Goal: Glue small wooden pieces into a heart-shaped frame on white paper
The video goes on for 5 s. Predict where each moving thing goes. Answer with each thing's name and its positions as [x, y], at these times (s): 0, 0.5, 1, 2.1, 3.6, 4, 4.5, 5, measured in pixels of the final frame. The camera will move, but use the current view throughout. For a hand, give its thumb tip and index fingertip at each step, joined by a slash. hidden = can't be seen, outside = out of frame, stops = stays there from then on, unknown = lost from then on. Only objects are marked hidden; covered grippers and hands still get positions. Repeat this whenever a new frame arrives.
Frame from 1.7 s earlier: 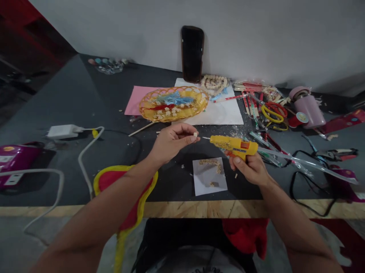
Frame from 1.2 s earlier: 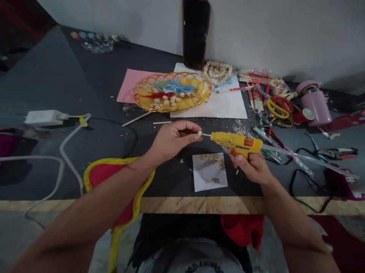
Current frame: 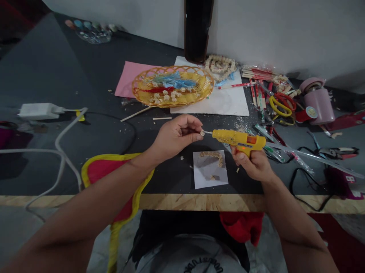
yellow hot glue gun: [240, 140] [240, 141] hidden [244, 109] stops
small wooden piece: [202, 133] [201, 130] [201, 140] [197, 156] stops
left hand: [205, 138]/[200, 128] [205, 134]/[197, 126] [201, 143]/[200, 139] [195, 160]/[196, 162] [196, 160]/[196, 161] stops

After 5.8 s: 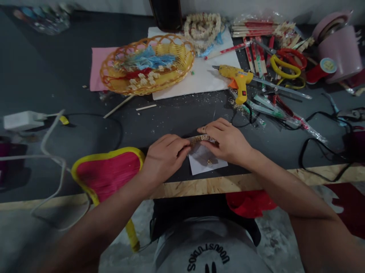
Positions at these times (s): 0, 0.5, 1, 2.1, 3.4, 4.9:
left hand: [189, 146]/[190, 146] [191, 146]/[190, 146] [189, 146]/[190, 145] [189, 146]/[189, 145] [194, 194]/[203, 181] [176, 150]/[174, 146]
right hand: [203, 140]/[199, 134] [217, 129]/[211, 132] [215, 132]/[210, 137] [215, 131]/[212, 136] [231, 149]/[226, 149] [214, 130]/[210, 129]

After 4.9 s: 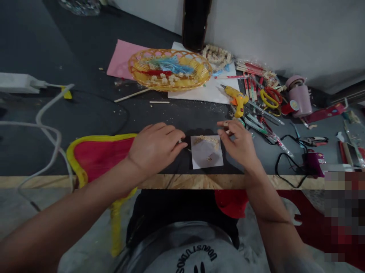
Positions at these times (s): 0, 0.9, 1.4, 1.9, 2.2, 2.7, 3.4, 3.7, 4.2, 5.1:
left hand: [184, 143]/[181, 141] [198, 161]/[204, 146] [204, 151]/[208, 139] [205, 151]/[207, 140] [204, 152]/[208, 140] [193, 138]/[195, 128] [159, 70]/[164, 70] [170, 78]/[172, 79] [164, 68]/[161, 68] [181, 70]/[184, 69]
right hand: [220, 131]/[217, 130] [247, 167]/[241, 166] [246, 167]/[241, 168] [245, 167]/[240, 166] [245, 167]/[241, 167] [244, 168]/[242, 168] [244, 167]/[243, 166] [242, 166]/[241, 167] [241, 165]/[240, 168] [240, 165]/[238, 166]

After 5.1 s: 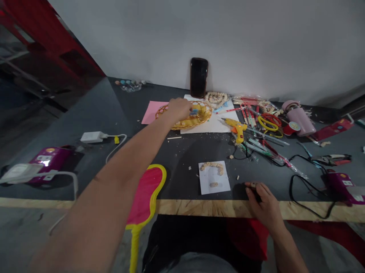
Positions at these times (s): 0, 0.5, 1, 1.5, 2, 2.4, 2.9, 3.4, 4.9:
small wooden piece: hidden hidden hidden hidden hidden hidden hidden [170, 122] [200, 172]
left hand: [191, 112]/[193, 111] [175, 120]/[181, 121] [176, 120]/[181, 120] [169, 112]/[175, 110] [176, 115]/[178, 116] [171, 118]/[175, 117] [179, 115]/[180, 117] [173, 123]/[171, 119] [200, 175]/[199, 174]
right hand: [248, 189]/[246, 190] [244, 186]/[241, 186] [242, 187]/[239, 187] [241, 187]/[239, 188] [234, 182]/[231, 184] [235, 183]/[231, 185] [231, 182]/[228, 184] [248, 162]/[247, 162] [256, 147]/[254, 145]

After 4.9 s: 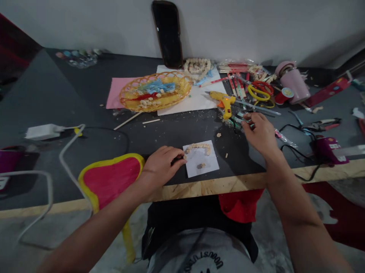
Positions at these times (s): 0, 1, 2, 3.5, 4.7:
yellow hot glue gun: [224, 102] [246, 89] [315, 92] [332, 101] [260, 125]
small wooden piece: [185, 155] [180, 172] [139, 164] hidden hidden
clear and green plastic wrapper: hidden [241, 125] [272, 118] [279, 122] [202, 50]
left hand: [185, 159]/[185, 158] [180, 176]/[181, 170] [137, 167]/[141, 162] [243, 68]/[236, 71] [200, 14]/[192, 25]
right hand: [244, 122]/[242, 120] [240, 103]/[241, 100] [306, 98]/[306, 97] [322, 107]/[311, 99] [261, 122]/[263, 131]

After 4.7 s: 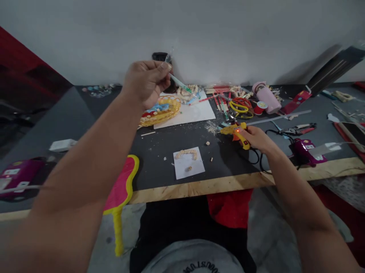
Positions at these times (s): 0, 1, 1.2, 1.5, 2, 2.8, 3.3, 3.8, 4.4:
yellow hot glue gun: [237, 132] [227, 129] stops
small white paper with wooden frame: [189, 162] [189, 162] [189, 162] [189, 162] [189, 162] [189, 162] [189, 162] [189, 162] [190, 146]
clear and green plastic wrapper: [179, 82] [182, 108] [183, 110] [182, 111] [178, 115] [181, 115] [184, 115] [176, 117] [176, 117]
left hand: [174, 64]/[170, 69] [175, 96]/[174, 99] [175, 97]/[175, 100] [173, 98]/[173, 100] [173, 104]/[172, 106] [177, 106]/[176, 107] [179, 108]/[178, 109] [164, 126]/[164, 128] [191, 169]/[195, 165]
right hand: [238, 130]/[242, 137] [210, 140]/[197, 143] [198, 140]/[184, 143] [203, 141]/[188, 146] [188, 142]/[184, 142] [200, 119]/[198, 120] [193, 135]/[184, 135] [193, 129]/[190, 130] [194, 128]/[191, 129]

